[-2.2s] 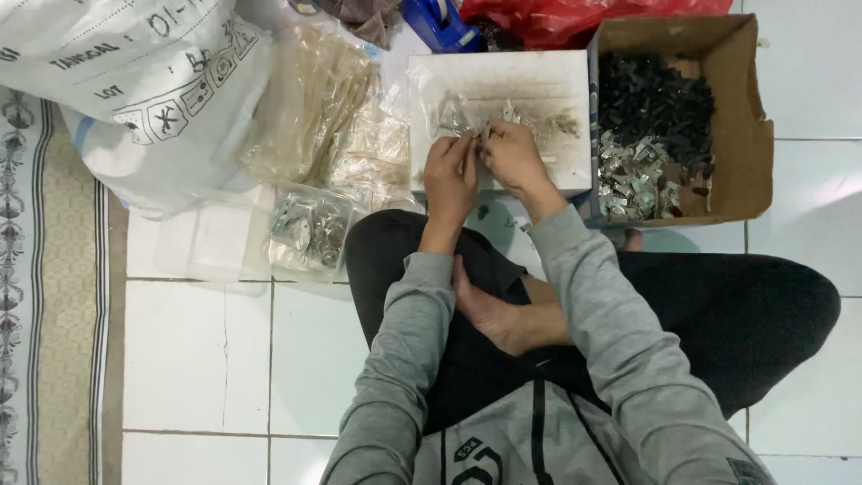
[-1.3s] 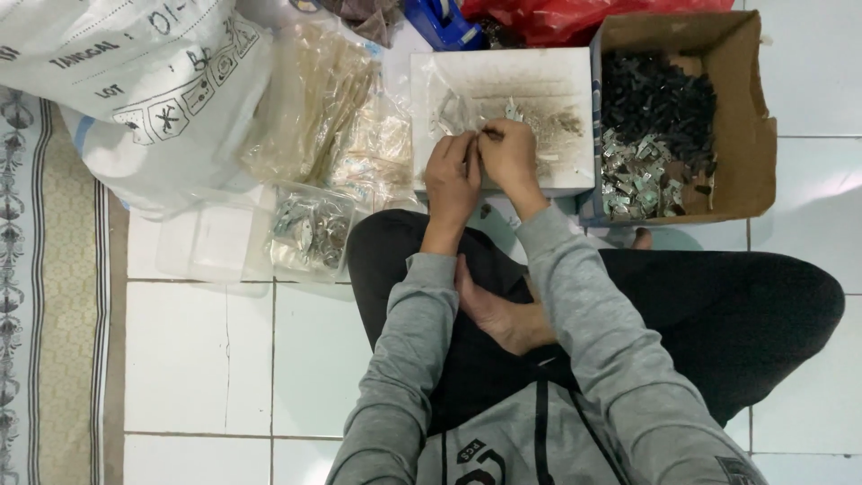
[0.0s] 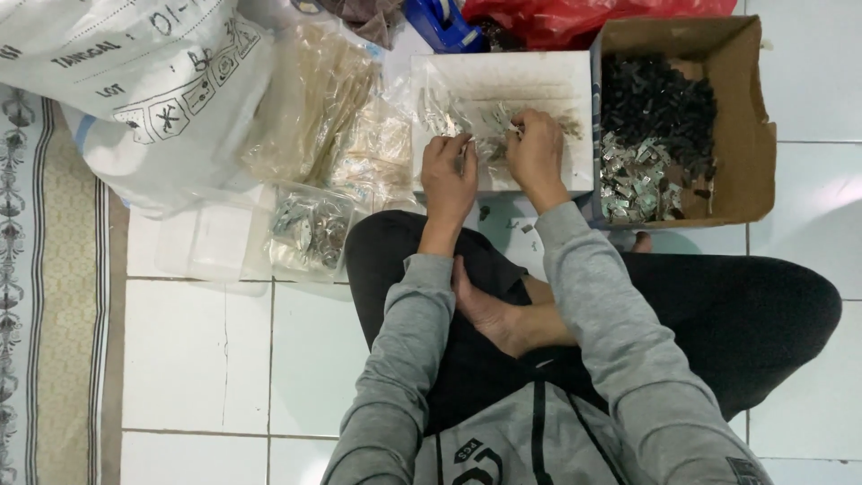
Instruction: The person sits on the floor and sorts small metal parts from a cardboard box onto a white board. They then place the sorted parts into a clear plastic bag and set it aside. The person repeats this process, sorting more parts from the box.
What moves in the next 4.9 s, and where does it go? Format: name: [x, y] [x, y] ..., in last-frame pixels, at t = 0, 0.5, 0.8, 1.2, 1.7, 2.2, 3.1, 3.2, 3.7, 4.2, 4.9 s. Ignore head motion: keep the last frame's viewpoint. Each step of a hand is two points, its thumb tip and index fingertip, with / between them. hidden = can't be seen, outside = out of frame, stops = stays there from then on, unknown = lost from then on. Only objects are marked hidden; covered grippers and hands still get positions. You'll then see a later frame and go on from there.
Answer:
small silver metal part: hidden [532, 120] [492, 153] hidden hidden hidden hidden hidden hidden hidden hidden
left hand: [470, 145]/[470, 139] [467, 150]/[464, 129] [470, 151]/[475, 133] [453, 144]/[452, 127] [453, 145]/[453, 131] [469, 146]/[471, 133] [470, 139]/[471, 132] [472, 138]/[472, 132] [457, 136]/[461, 126] [472, 141]/[473, 138] [470, 139]/[472, 136]
right hand: [513, 133]/[515, 122] [533, 121]/[530, 109] [492, 156]/[493, 141] [525, 134]/[531, 119] [493, 129]/[504, 114] [507, 134]/[519, 114] [521, 132]/[524, 122] [515, 157]/[516, 146] [532, 144]/[532, 128] [521, 155]/[524, 149] [509, 136]/[511, 125]

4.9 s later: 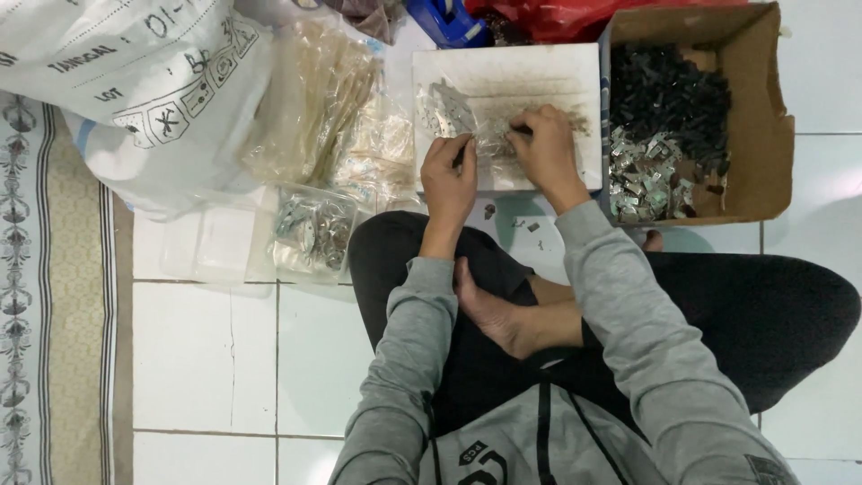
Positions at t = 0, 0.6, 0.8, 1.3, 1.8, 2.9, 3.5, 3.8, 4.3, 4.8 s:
clear plastic bag of metal parts: [446, 110] [444, 112] [447, 113] [455, 115] [454, 116] [445, 114] [446, 117] [459, 122] [479, 120] [486, 124]
small silver metal part: hidden [543, 117] [504, 160] hidden hidden hidden hidden hidden hidden hidden
left hand: [470, 141]/[472, 137] [471, 142]/[474, 138] [476, 141]/[479, 137] [484, 143]/[485, 139] [483, 147]/[484, 142] [467, 144]/[468, 141] [476, 148]/[478, 143] [486, 170]/[468, 157] [498, 174]/[486, 160] [487, 182]/[492, 158]
right hand: [510, 135]/[512, 124] [550, 115]/[548, 115] [515, 157]/[512, 155] [520, 156]/[534, 141] [526, 159]/[528, 157] [510, 138]/[510, 129] [488, 141]/[489, 132] [503, 149]/[503, 142] [508, 153]/[511, 144] [524, 180]/[507, 164]

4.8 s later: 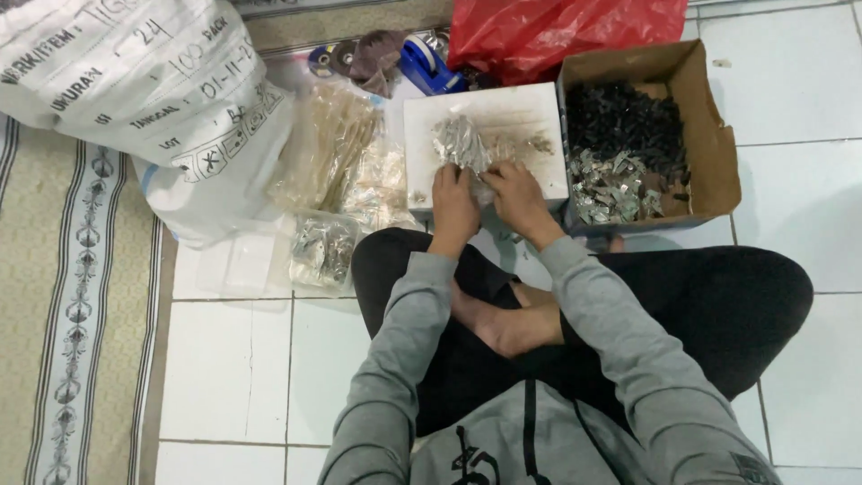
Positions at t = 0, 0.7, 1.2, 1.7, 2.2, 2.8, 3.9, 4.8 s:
left hand: [467, 194]/[470, 173] [463, 184]/[466, 181] [462, 190]/[473, 166] [472, 196]/[479, 180] [471, 199]/[481, 169] [467, 188]/[470, 157] [469, 211]/[481, 192] [462, 202]/[463, 189]
right hand: [499, 190]/[483, 178] [496, 182]/[493, 175] [500, 184]/[486, 175] [495, 189]/[483, 184] [497, 197]/[490, 187] [492, 201]/[470, 182] [494, 212]/[477, 191] [482, 198]/[482, 188]

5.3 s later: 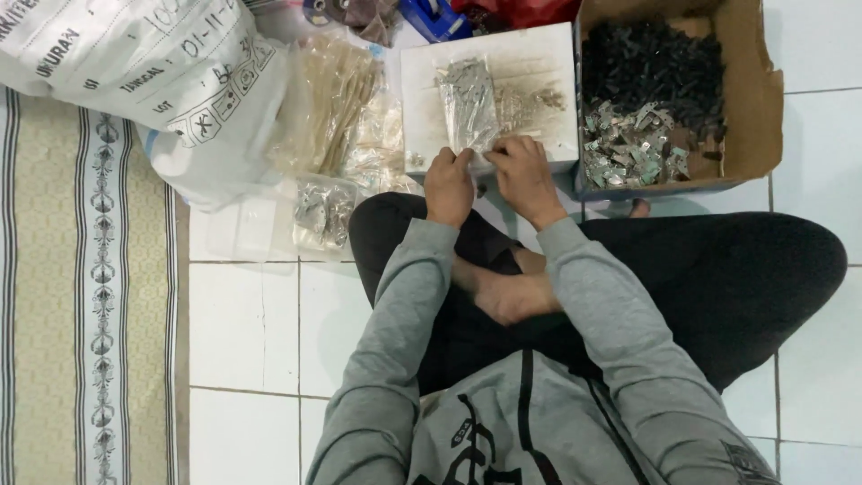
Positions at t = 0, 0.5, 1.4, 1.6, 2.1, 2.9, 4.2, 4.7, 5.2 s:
strip of clear tape: hidden hidden hidden hidden hidden hidden [454, 24] [469, 16] [475, 74]
left hand: [461, 166]/[469, 154] [468, 173]/[470, 160] [460, 154]/[461, 150] [454, 146]/[460, 138] [450, 121]/[452, 129] [491, 143]/[479, 113] [496, 143]/[484, 114] [499, 145]/[483, 111] [504, 155]/[481, 120]
right hand: [499, 163]/[486, 159] [506, 169]/[492, 160] [480, 169]/[481, 156] [485, 152]/[483, 150] [478, 111]/[484, 112] [502, 54]/[501, 51] [457, 25]/[460, 24] [471, 30]/[474, 9] [478, 73]/[475, 68]

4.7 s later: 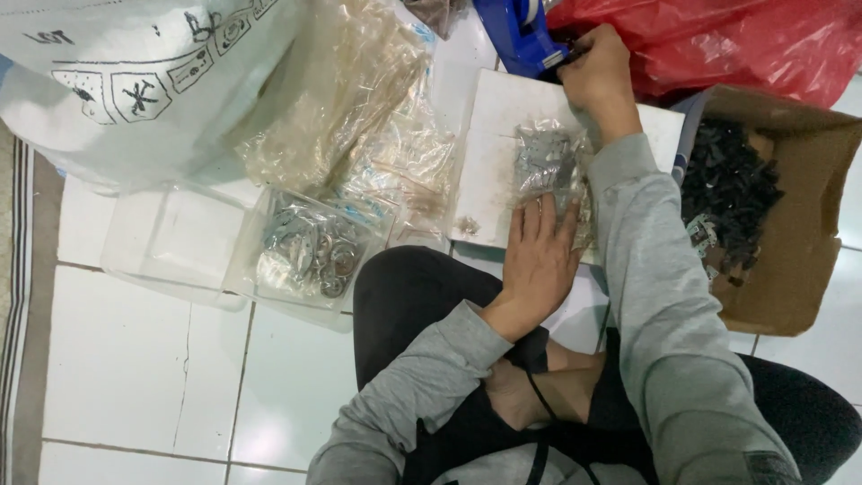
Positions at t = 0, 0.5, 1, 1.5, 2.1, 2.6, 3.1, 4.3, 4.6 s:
clear plastic bag of metal parts: [547, 162] [550, 167] [549, 162] [551, 166] [558, 183] [569, 209] [566, 215] [370, 247] [306, 283]
strip of clear tape: [568, 51] [588, 159] [559, 181] [549, 193] hidden hidden hidden hidden hidden
left hand: [580, 246]/[574, 199] [582, 258]/[568, 210] [576, 262]/[564, 217] [570, 260]/[562, 219] [554, 219]/[557, 219] [518, 192]/[527, 189] [557, 238]/[564, 199] [332, 307]/[326, 298] [311, 332]/[288, 306]
right hand: [565, 70]/[578, 45] [592, 159]/[593, 153] [556, 187]/[570, 169] [554, 191]/[594, 173] [598, 233]/[614, 178] [612, 213]/[610, 195] [564, 245]/[583, 202] [390, 232]/[391, 225] [336, 274]/[332, 271]

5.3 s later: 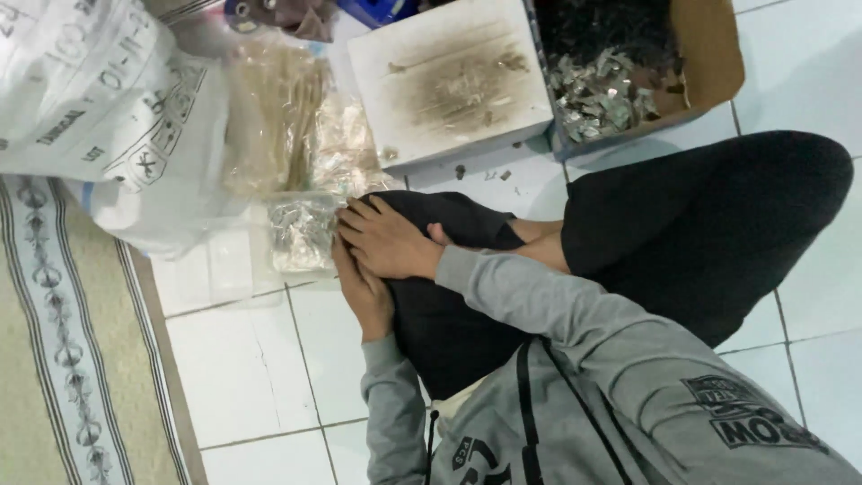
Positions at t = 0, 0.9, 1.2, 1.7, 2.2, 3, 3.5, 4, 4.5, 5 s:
small bunch of silver metal parts: hidden hidden hidden [619, 36] [598, 69] [613, 75] [597, 61] [576, 60] stops
left hand: [354, 257]/[337, 228] [592, 68]/[597, 72] [589, 72]/[597, 76] [619, 38]/[618, 41] [609, 75]/[606, 56] [602, 118]/[608, 99] [606, 65]/[610, 67] [580, 67]/[592, 61] stops
right hand: [349, 248]/[333, 228] [640, 73]/[631, 68] [635, 70]/[628, 69] [622, 42]/[620, 55] [639, 114]/[637, 98] [627, 90]/[618, 80] [649, 111]/[657, 101] [641, 125]/[629, 126] [632, 113]/[627, 104] [630, 119]/[625, 107]

